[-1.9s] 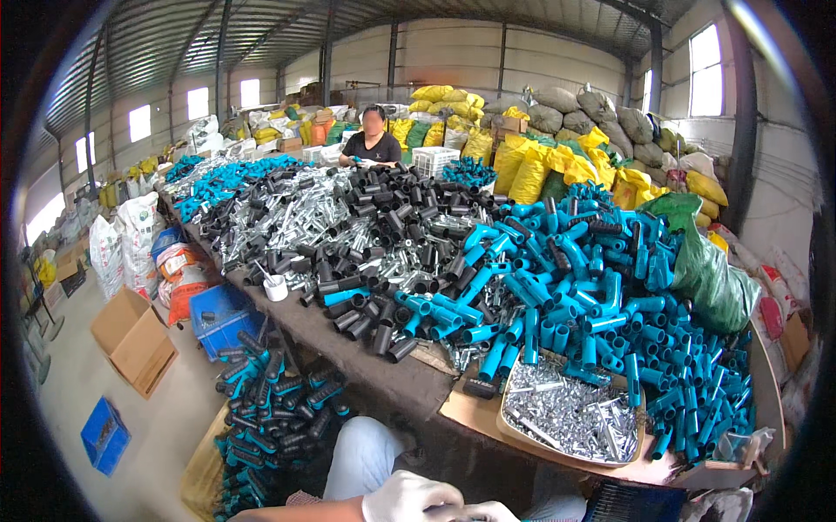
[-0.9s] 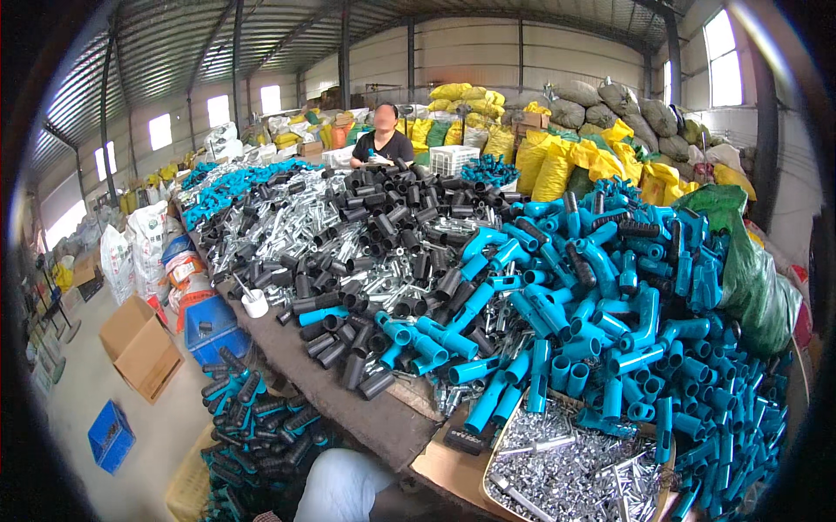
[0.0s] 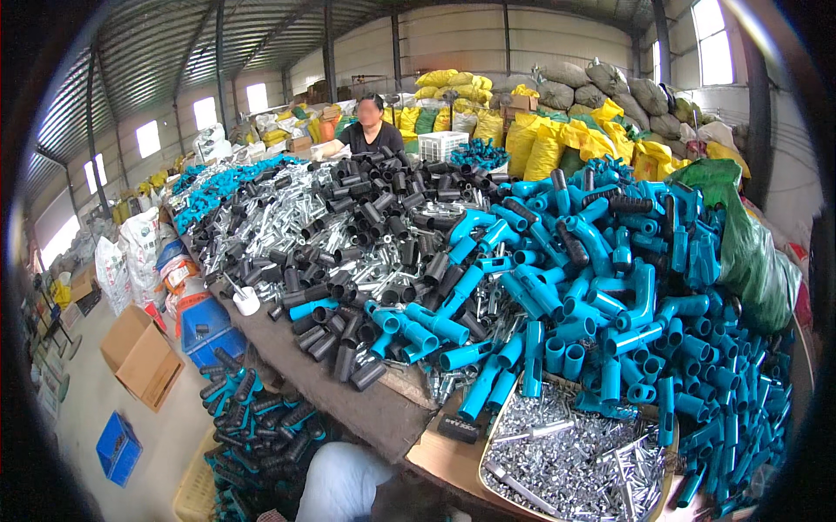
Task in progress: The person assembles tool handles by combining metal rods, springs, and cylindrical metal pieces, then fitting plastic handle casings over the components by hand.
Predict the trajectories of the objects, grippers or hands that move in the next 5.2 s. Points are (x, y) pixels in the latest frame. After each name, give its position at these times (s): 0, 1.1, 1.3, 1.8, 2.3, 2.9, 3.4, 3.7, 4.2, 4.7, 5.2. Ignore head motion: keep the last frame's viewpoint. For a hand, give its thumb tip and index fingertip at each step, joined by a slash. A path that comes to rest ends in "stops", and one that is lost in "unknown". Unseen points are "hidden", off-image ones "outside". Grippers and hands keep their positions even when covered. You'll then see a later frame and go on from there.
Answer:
teal handle with black grip: hidden hidden hidden hidden outside outside hidden hidden hidden (380, 499) (173, 364)
left hand: outside outside outside outside outside outside outside outside outside (361, 510)/(365, 484) (173, 377)/(164, 355)
right hand: (434, 513)/(438, 510) (425, 513)/(429, 506) (426, 514)/(430, 506) (417, 516)/(421, 508) outside (420, 521)/(418, 521) (439, 501)/(444, 499) (448, 504)/(455, 498) (454, 502)/(457, 497) (507, 513)/(495, 508) (499, 521)/(494, 518)

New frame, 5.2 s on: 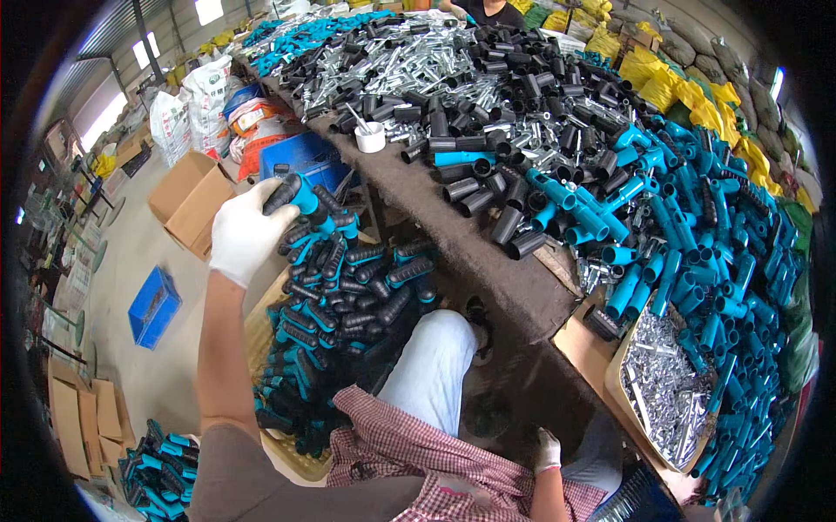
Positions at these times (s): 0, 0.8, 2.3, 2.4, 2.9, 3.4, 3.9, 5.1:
teal handle with black grip: (293, 194) (327, 229) hidden hidden hidden hidden hidden hidden
slotted metal cylinder: hidden hidden hidden hidden (555, 179) (506, 416) (530, 448) (527, 438)
left hand: (291, 211)/(279, 184) (336, 233)/(330, 218) (524, 139)/(510, 134) (524, 141)/(511, 136) (540, 188)/(528, 176) (515, 371)/(528, 372) (542, 473)/(546, 439) (538, 449)/(525, 417)
right hand: (535, 432)/(531, 428) (512, 428)/(517, 426) (495, 419)/(487, 412) (494, 418)/(486, 412) (514, 409)/(504, 397) (524, 443)/(514, 419) (561, 458)/(534, 438) (711, 391)/(701, 392)

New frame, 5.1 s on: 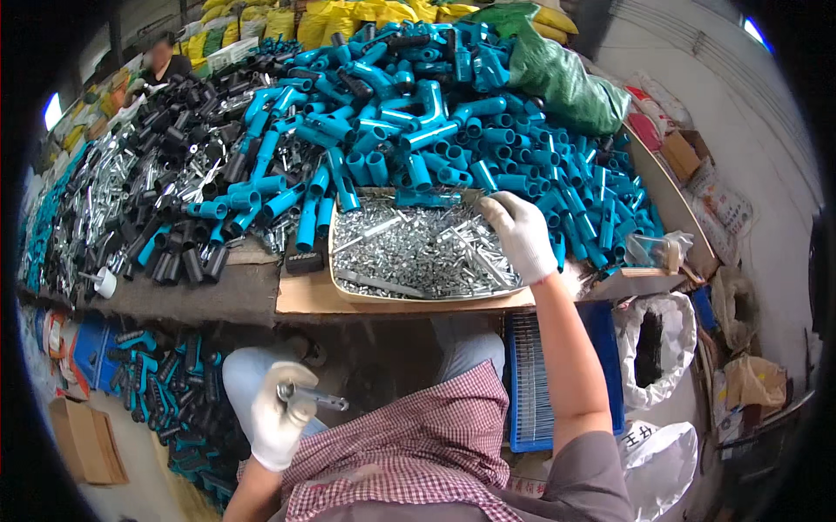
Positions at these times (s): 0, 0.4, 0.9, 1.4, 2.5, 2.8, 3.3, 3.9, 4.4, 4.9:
slotted metal cylinder: (313, 397) (354, 336) (336, 331) (328, 359) (313, 389) (334, 400) (336, 405) (311, 389) (273, 355) (357, 377)
dark coil spring: hidden (370, 301) (371, 326) (377, 334) (364, 392) (367, 390) (359, 381) (360, 388) (358, 389) (398, 386)
left hand: (318, 400)/(307, 381) (380, 348)/(348, 297) (354, 335)/(338, 317) (348, 366)/(334, 346) (338, 391)/(341, 382) (347, 407)/(343, 386) (345, 402)/(335, 377) (333, 395)/(339, 386) (295, 360)/(266, 316) (332, 374)/(337, 358)
right hand: (481, 205)/(479, 214) (376, 305)/(363, 302) (384, 320)/(369, 323) (405, 327)/(405, 315) (366, 404)/(357, 381) (370, 391)/(356, 385) (369, 395)/(362, 368) (430, 269)/(428, 246) (379, 398)/(367, 378) (402, 375)/(369, 377)

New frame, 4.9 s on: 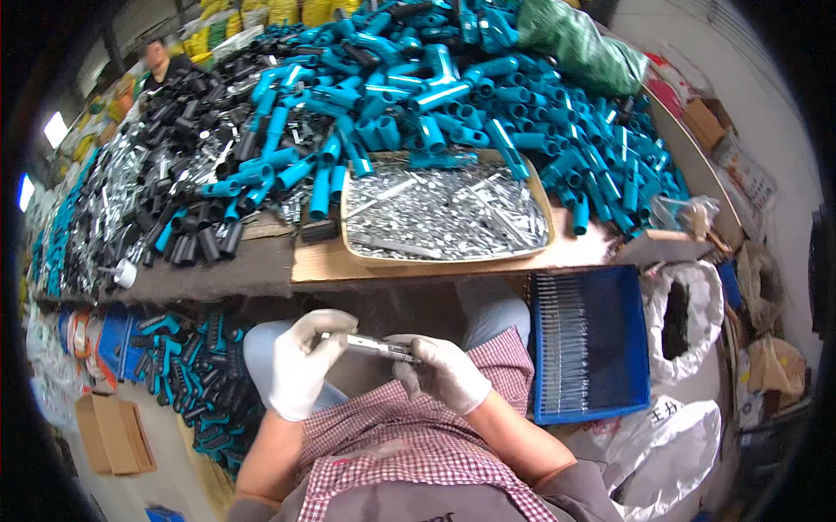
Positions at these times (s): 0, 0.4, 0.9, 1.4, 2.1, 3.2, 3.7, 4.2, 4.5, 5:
slotted metal cylinder: (371, 346) (390, 387) (419, 376) (394, 369) (360, 347) (336, 377) (363, 388) (367, 385) (373, 381) (370, 379)
dark coil spring: (413, 354) (431, 361) (451, 368) (419, 356) (380, 319) (368, 361) hidden hidden hidden (398, 364)
thin metal rod with thick end: hidden hidden hidden hidden (403, 361) (426, 343) (403, 370) hidden hidden hidden
left hand: (345, 343)/(350, 326) (391, 405)/(393, 377) (418, 387)/(417, 370) (385, 383)/(385, 364) (367, 379)/(354, 344) (335, 396)/(326, 369) (354, 405)/(354, 382) (364, 401)/(363, 376) (376, 400)/(371, 374) (366, 397)/(361, 375)
right hand: (417, 342)/(384, 346) (410, 388)/(397, 357) (558, 333)/(559, 329) (555, 340)/(556, 336) (413, 364)/(404, 348) (451, 342)/(449, 331) (390, 384)/(395, 364) (401, 360)/(374, 364) (409, 359)/(377, 359) (578, 221)/(591, 210)

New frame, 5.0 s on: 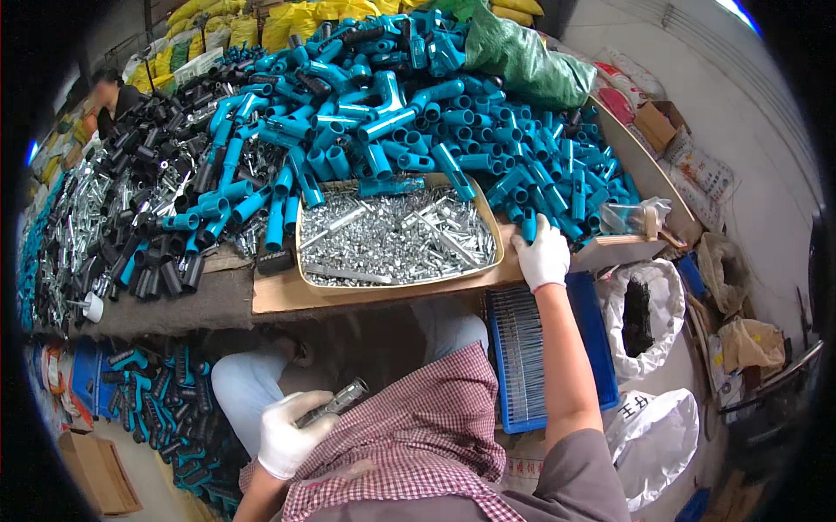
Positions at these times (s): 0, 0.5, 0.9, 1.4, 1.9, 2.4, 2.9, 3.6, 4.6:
slotted metal cylinder: (334, 403) (339, 398) (324, 393) (316, 427) (327, 440) hidden hidden hidden hidden
teal plastic handle casing: (529, 226) (536, 235) (405, 380) (356, 413) (364, 426) (361, 405) (348, 398) (327, 411) (351, 394)
left hand: (332, 421)/(326, 400) (337, 417)/(330, 394) (323, 412)/(313, 388) (343, 438)/(330, 401) (361, 452)/(353, 414) (365, 432)/(353, 395) (352, 428)/(337, 391) (341, 424)/(328, 399) (345, 421)/(335, 387)
right hand: (524, 234)/(537, 222) (524, 241)/(535, 233) (419, 377)/(412, 360) (373, 420)/(358, 393) (373, 421)/(362, 403) (399, 298)/(399, 296) (420, 266)/(424, 263) (354, 403)/(352, 397) (373, 256)/(380, 247)

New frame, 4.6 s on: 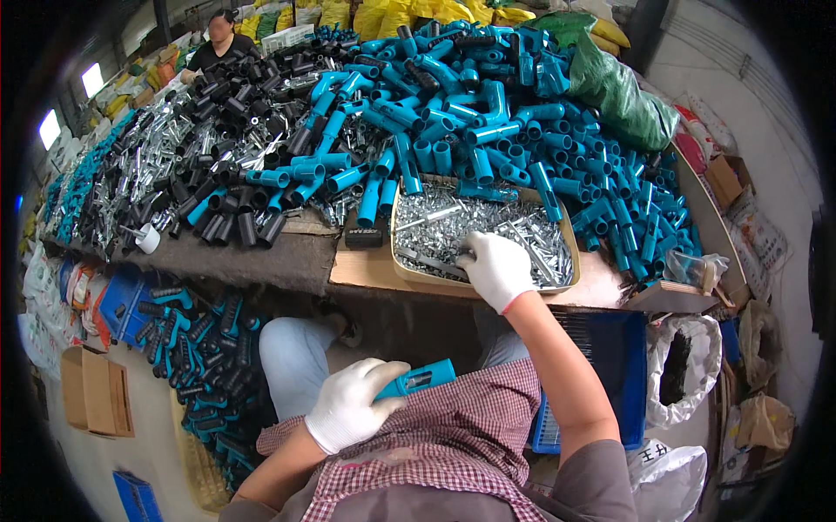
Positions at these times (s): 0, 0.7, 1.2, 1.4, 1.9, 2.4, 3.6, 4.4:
teal plastic handle casing: (417, 380) (402, 367) (381, 375) (386, 379) (387, 383) (386, 378) (365, 329) (320, 334)
small metal insert: hidden (417, 324) hidden hidden hidden (405, 371) (362, 334) hidden
left hand: (400, 405)/(401, 370) (387, 393)/(386, 349) (384, 393)/(385, 337) (384, 398)/(389, 343) (386, 398)/(391, 346) (394, 396)/(387, 355) (357, 360)/(354, 332) (303, 346)/(325, 333)
right hand: (463, 255)/(469, 247) (426, 320)/(423, 319) (395, 369)/(393, 357) (403, 365)/(396, 359) (401, 380)/(401, 364) (413, 370)/(401, 347) (366, 345)/(382, 334) (353, 234)/(356, 233)

